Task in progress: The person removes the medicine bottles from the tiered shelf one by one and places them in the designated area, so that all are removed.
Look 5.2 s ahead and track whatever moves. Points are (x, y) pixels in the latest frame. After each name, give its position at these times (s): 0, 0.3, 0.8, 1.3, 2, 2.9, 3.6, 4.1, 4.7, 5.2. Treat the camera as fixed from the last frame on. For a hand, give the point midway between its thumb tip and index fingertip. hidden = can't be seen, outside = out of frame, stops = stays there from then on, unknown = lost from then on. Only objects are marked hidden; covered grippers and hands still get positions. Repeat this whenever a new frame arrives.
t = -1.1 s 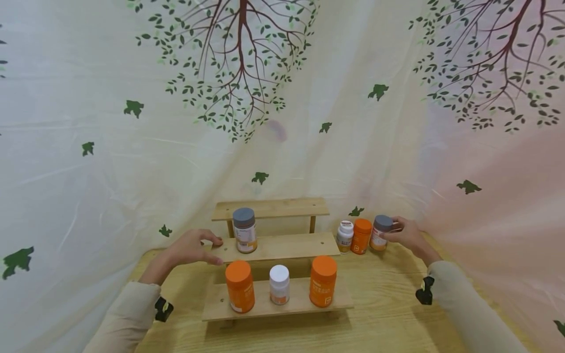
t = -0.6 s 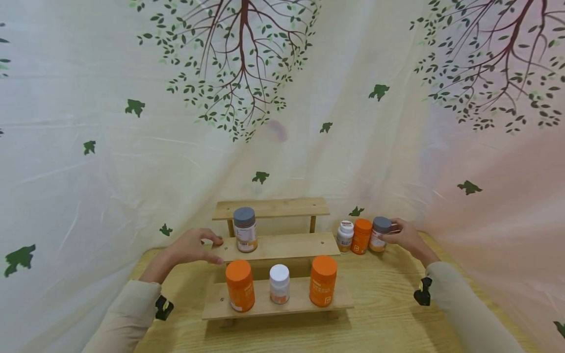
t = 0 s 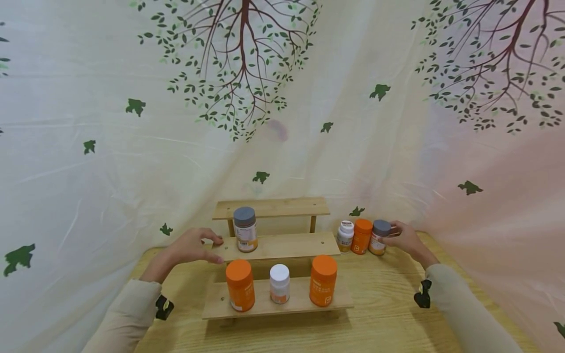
right hand: (382, 232) (381, 233) (381, 233) (384, 228) (378, 209) (318, 195) (273, 204) (255, 209) (250, 219) (248, 224)

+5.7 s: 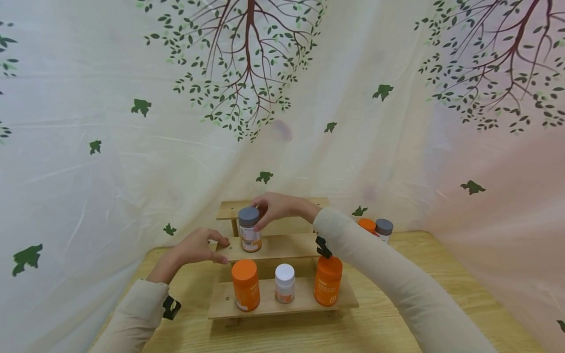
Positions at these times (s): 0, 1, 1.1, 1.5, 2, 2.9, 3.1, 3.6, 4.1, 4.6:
gray-capped medicine bottle: (250, 229) (255, 213) (257, 212) (272, 207) (292, 201) (340, 200) (349, 202) (370, 203) (393, 207) (410, 212)
right hand: (251, 223) (256, 207) (259, 205) (272, 198) (294, 194) (342, 194) (351, 194) (372, 196) (395, 201) (411, 206)

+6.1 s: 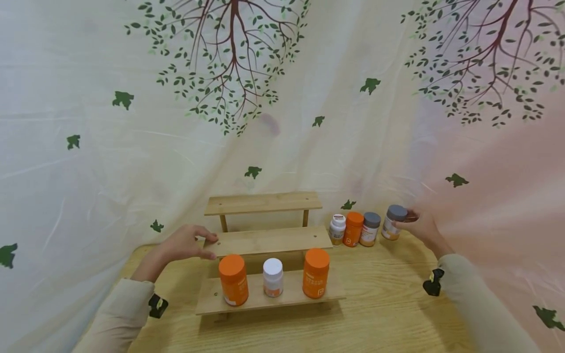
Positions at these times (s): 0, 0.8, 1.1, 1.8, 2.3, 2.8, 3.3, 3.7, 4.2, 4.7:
right hand: (396, 218) (390, 224) (388, 225) (388, 228) (392, 218) (390, 206) (368, 211) (348, 222) (333, 244) (322, 257)

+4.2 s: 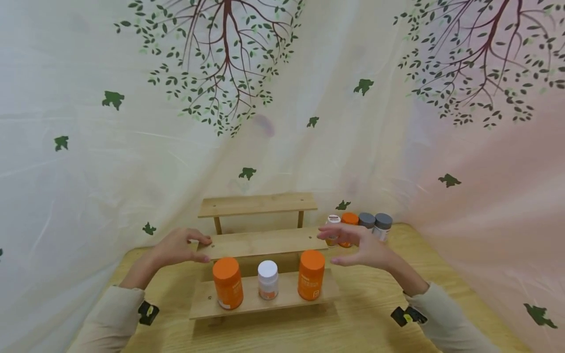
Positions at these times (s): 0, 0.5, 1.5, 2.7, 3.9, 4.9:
orange medicine bottle: (311, 276) (311, 276) (312, 277) (313, 270) (335, 232) (347, 227)
right hand: (328, 245) (317, 258) (316, 268) (317, 260) (339, 227) (349, 220)

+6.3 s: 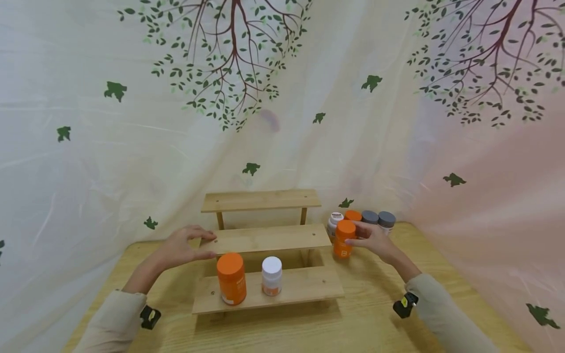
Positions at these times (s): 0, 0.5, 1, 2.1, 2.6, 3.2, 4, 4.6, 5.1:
right hand: (347, 232) (346, 235) (345, 236) (349, 231) (351, 216) (324, 219) (283, 254) (276, 265) (274, 269)

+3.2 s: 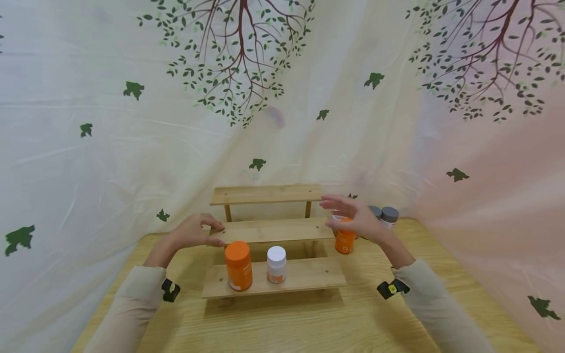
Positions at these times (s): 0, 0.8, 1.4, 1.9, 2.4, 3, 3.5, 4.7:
small white medicine bottle: (276, 265) (276, 265) (276, 265) (277, 265) (276, 265) (281, 253) (308, 232) (368, 219)
right hand: (326, 212) (286, 243) (280, 253) (278, 257) (277, 259) (283, 247) (308, 227) (369, 213)

